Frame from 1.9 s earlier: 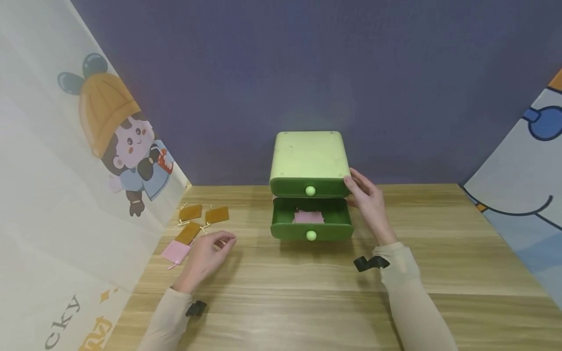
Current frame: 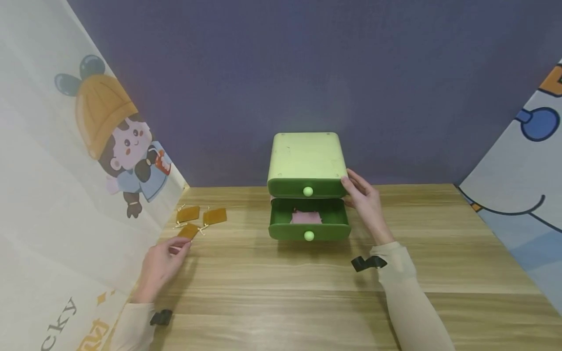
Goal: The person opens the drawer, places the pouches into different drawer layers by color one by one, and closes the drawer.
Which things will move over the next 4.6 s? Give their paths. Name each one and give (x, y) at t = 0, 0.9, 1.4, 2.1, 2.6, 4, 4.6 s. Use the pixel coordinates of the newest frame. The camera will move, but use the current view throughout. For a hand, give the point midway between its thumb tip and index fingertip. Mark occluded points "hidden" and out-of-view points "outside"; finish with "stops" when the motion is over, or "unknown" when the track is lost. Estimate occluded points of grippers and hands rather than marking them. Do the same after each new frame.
left hand: (190, 244) (181, 248) (177, 257) (173, 261) (174, 264) (178, 255) (181, 254)

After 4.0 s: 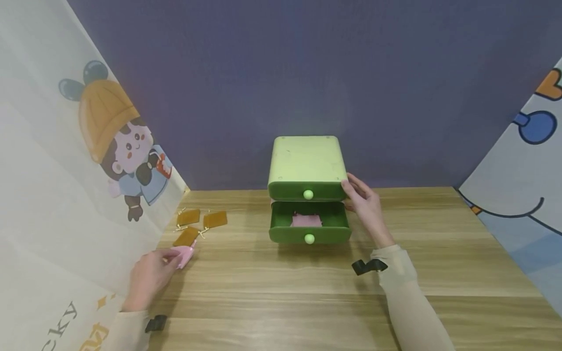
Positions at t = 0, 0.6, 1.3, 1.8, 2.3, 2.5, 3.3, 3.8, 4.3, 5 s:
pink pouch: (182, 255) (185, 254) (197, 252) (205, 252) (211, 251) (214, 250) (220, 248) (223, 245) (229, 237) (237, 233)
left hand: (179, 258) (182, 257) (196, 253) (203, 253) (207, 253) (209, 253) (216, 252) (221, 247) (226, 241) (234, 237)

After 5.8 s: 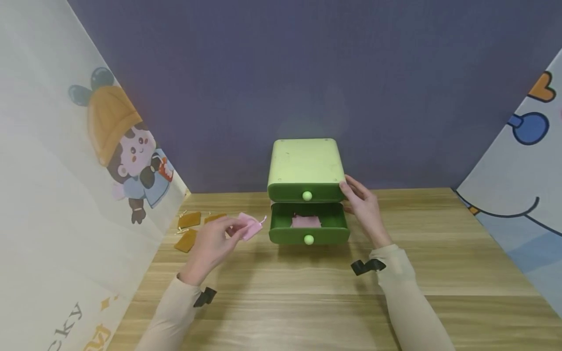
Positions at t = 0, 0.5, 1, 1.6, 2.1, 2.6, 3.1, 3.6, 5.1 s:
pink pouch: (249, 226) (257, 221) (269, 213) (287, 212) (297, 215) (300, 216) (305, 219) (306, 221) (300, 224)
left hand: (247, 230) (255, 224) (268, 217) (287, 213) (296, 214) (300, 216) (303, 219) (304, 219) (308, 239)

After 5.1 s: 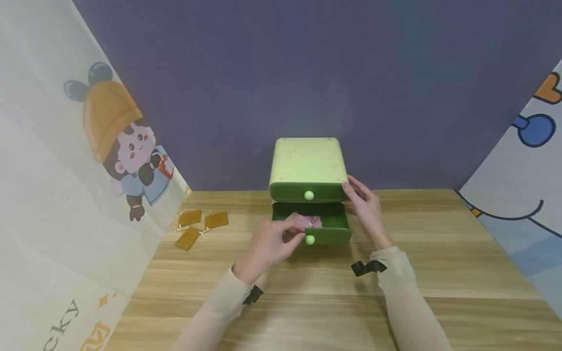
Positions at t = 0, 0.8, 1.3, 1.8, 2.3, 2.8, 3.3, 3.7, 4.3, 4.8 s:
green drawer with round knob: (310, 226) (310, 226) (310, 227) (310, 226) (310, 224) (309, 223) (310, 220) (309, 218) stops
left hand: (307, 236) (314, 248) (315, 245) (314, 242) (314, 240) (314, 237) (314, 232) (313, 229) (314, 225) (314, 222)

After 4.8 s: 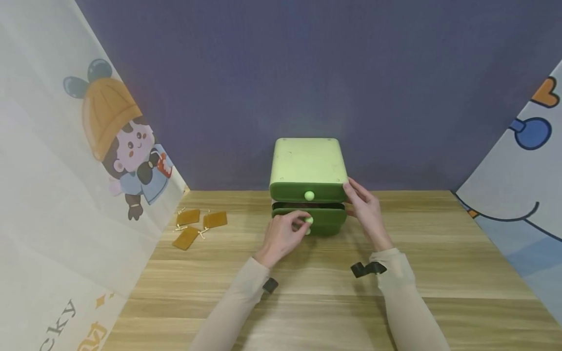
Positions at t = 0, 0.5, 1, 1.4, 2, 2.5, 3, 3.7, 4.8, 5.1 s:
left hand: (314, 222) (314, 220) (314, 217) (310, 214) (305, 222) (305, 228) (310, 231) (311, 232) (313, 237) (313, 237)

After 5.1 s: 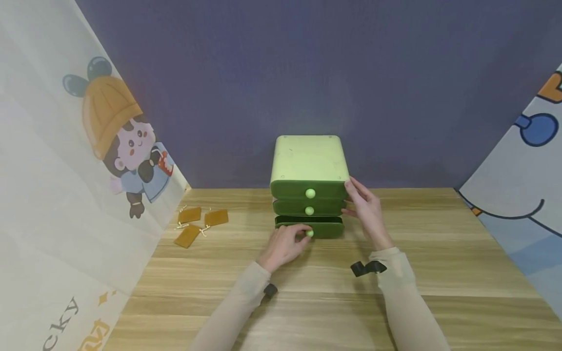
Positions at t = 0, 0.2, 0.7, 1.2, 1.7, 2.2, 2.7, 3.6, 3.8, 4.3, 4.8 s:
green drawer with round knob: (309, 228) (309, 228) (310, 230) (310, 233) (311, 234) (311, 236) (312, 238) (312, 241) stops
left hand: (314, 236) (315, 236) (314, 239) (315, 243) (315, 246) (315, 250) (315, 253) (316, 260) (316, 262) (315, 266) (316, 267)

